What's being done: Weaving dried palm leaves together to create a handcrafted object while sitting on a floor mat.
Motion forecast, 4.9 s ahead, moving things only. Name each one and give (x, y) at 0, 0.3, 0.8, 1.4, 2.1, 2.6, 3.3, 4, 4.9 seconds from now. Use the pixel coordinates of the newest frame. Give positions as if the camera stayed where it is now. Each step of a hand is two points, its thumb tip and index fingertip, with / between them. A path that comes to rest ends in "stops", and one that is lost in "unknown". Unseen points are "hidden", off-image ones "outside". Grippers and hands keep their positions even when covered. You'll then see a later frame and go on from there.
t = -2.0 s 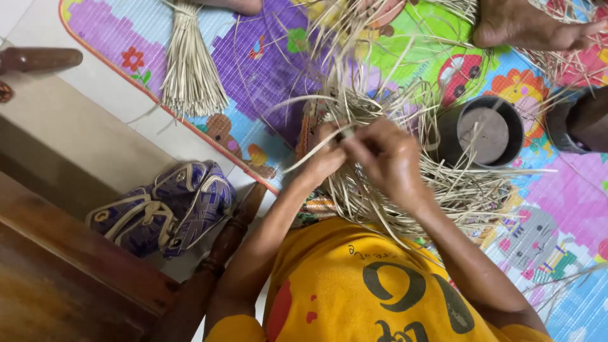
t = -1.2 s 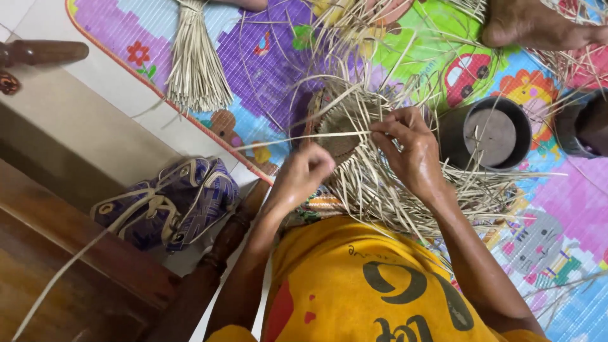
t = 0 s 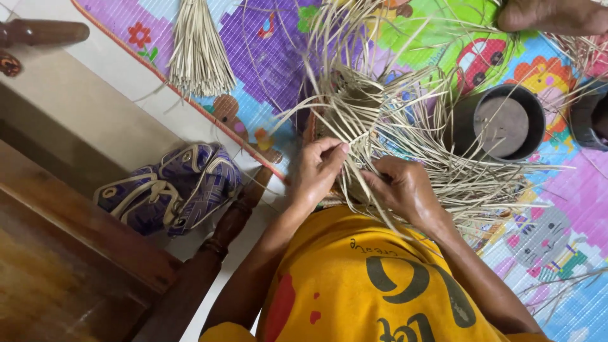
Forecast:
left hand: (346, 147)/(349, 149) (343, 144)/(346, 151) (348, 138)/(353, 139) (350, 145)/(352, 136) (351, 136)/(355, 133) (351, 145)/(354, 141) (358, 147)/(359, 142) (357, 149)/(361, 147) (362, 138)/(361, 138)
right hand: (361, 176)/(374, 184) (378, 195)/(392, 212) (362, 155)/(364, 149) (367, 137)/(365, 141) (356, 156)/(357, 152) (362, 143)/(357, 136) (382, 165)/(383, 157) (363, 140)/(367, 145) (384, 160)/(387, 154)

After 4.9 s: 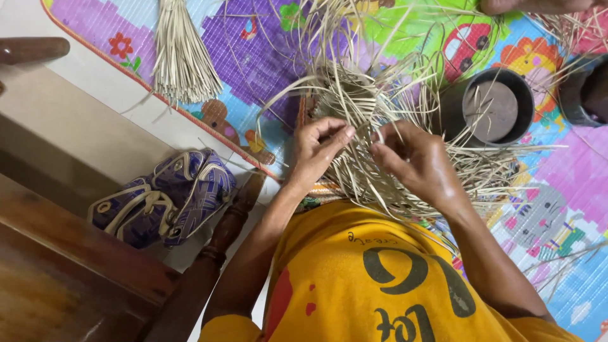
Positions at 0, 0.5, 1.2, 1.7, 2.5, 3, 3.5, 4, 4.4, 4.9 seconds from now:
left hand: (351, 130)/(349, 130) (354, 139)/(352, 138) (358, 144)/(359, 148) (355, 127)/(355, 128) (344, 145)/(346, 134) (357, 139)/(350, 140) (362, 136)/(359, 142) (358, 131)/(355, 139) (364, 142)/(362, 147) (362, 138)/(361, 142)
right hand: (373, 150)/(376, 144) (368, 148)/(374, 144) (352, 128)/(353, 138) (361, 130)/(369, 127) (368, 162)/(377, 155) (361, 159)/(372, 152) (370, 152)/(373, 148) (383, 147)/(378, 137) (370, 155)/(370, 147) (369, 147)/(374, 156)

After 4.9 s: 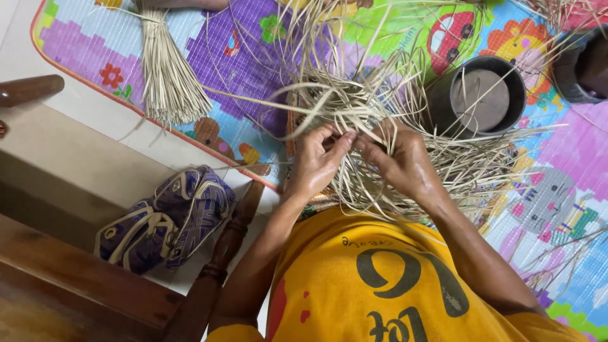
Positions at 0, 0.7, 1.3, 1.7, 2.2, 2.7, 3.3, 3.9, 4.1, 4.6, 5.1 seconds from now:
left hand: (351, 139)/(351, 142) (350, 133)/(349, 136) (347, 139)/(344, 145) (353, 133)/(353, 130) (346, 137)/(342, 138) (339, 136)/(339, 131) (322, 128)/(325, 131) (340, 133)/(333, 146) (339, 134)/(330, 147) (341, 139)/(334, 146) (353, 134)/(337, 151)
right hand: (357, 147)/(364, 156) (350, 136)/(357, 128) (361, 162)/(362, 163) (357, 135)/(362, 129) (345, 137)/(347, 124) (348, 114)/(353, 109) (353, 165)/(352, 162) (351, 159)/(363, 168) (347, 148)/(354, 163) (361, 154)/(363, 144) (361, 155)/(364, 152)

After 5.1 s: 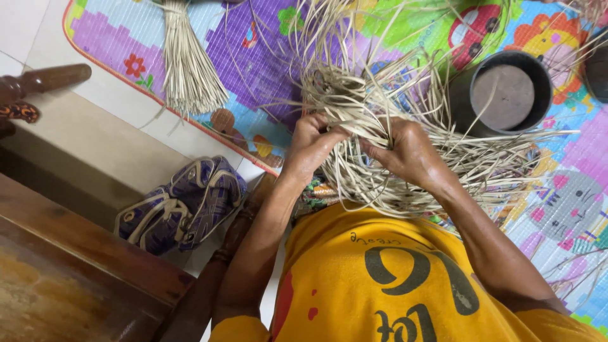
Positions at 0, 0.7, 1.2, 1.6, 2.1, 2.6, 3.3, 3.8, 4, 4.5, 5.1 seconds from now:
partly woven palm-leaf basket: (342, 106) (346, 116) (359, 123) (350, 102) (351, 109) (333, 113) (321, 105) (321, 98) (322, 101) (329, 110) (321, 108)
left hand: (358, 129)/(343, 146) (346, 142)/(342, 149) (343, 115)/(343, 111) (352, 108)/(350, 112) (348, 116)/(343, 108) (182, 11)/(184, 18) (310, 124)/(313, 126) (315, 114)/(311, 107) (314, 119)/(318, 115) (320, 135)/(325, 134) (302, 125)/(306, 124)
right hand: (369, 150)/(372, 147) (359, 144)/(359, 139) (517, 28)/(523, 16) (364, 127)/(373, 108) (358, 134)/(360, 163) (338, 162)/(336, 138) (333, 148)/(339, 143) (333, 145)/(342, 142) (330, 140)/(336, 148) (324, 148)/(338, 152) (516, 155)/(518, 167)

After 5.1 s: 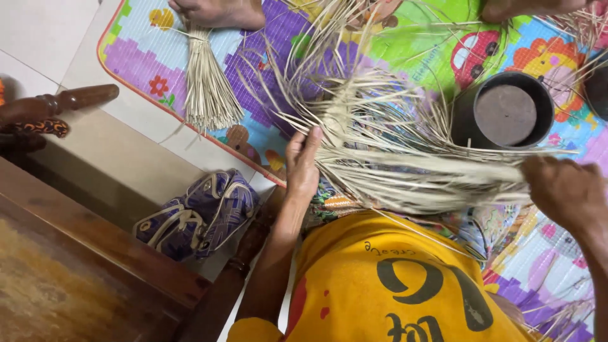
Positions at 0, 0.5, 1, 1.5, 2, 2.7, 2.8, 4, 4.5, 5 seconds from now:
partly woven palm-leaf basket: (336, 119) (351, 125) (352, 127) (350, 125) (353, 119) (353, 120) (352, 122) (350, 125) (345, 135) (341, 128)
left hand: (318, 135)/(322, 134) (351, 147)/(349, 157) (362, 144)/(358, 147) (365, 144)/(359, 142) (358, 143)/(360, 135) (355, 139)/(339, 121) (355, 143)/(337, 125) (336, 136)/(327, 131) (329, 152)/(321, 149) (315, 149)/(320, 151)
right hand: (536, 166)/(539, 179) (372, 166)/(368, 142) (365, 143)/(357, 126) (365, 141)/(356, 129) (370, 140)/(363, 132) (367, 140)/(362, 134) (368, 139)/(361, 138) (370, 151)/(379, 134) (348, 168)/(361, 184) (335, 184)/(343, 197)

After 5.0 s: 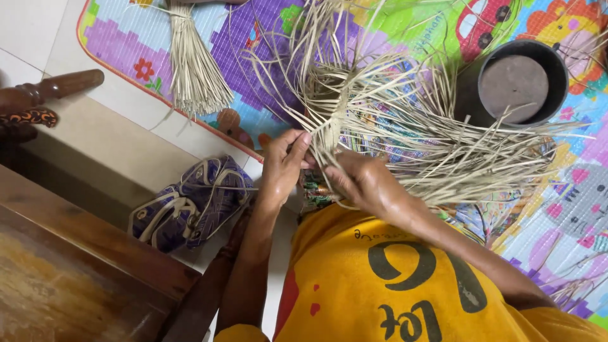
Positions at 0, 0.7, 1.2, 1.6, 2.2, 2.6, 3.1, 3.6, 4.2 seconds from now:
partly woven palm-leaf basket: (333, 112) (323, 111) (335, 112) (343, 105) (346, 105) (349, 106) (349, 110) (336, 104) (337, 107)
left hand: (307, 135)/(313, 136) (293, 121)/(303, 121) (318, 140)/(324, 138) (346, 135)/(352, 139) (355, 134)/(361, 135) (356, 136)/(358, 137) (357, 136)/(363, 136) (350, 130)/(349, 125) (339, 133)/(340, 128)
right hand: (327, 172)/(336, 185) (354, 237)/(331, 210) (427, 224)/(424, 196) (355, 138)/(350, 129) (363, 153)/(365, 150) (392, 134)/(389, 133) (359, 133)/(364, 137) (348, 130)/(357, 121) (349, 141)/(353, 134)

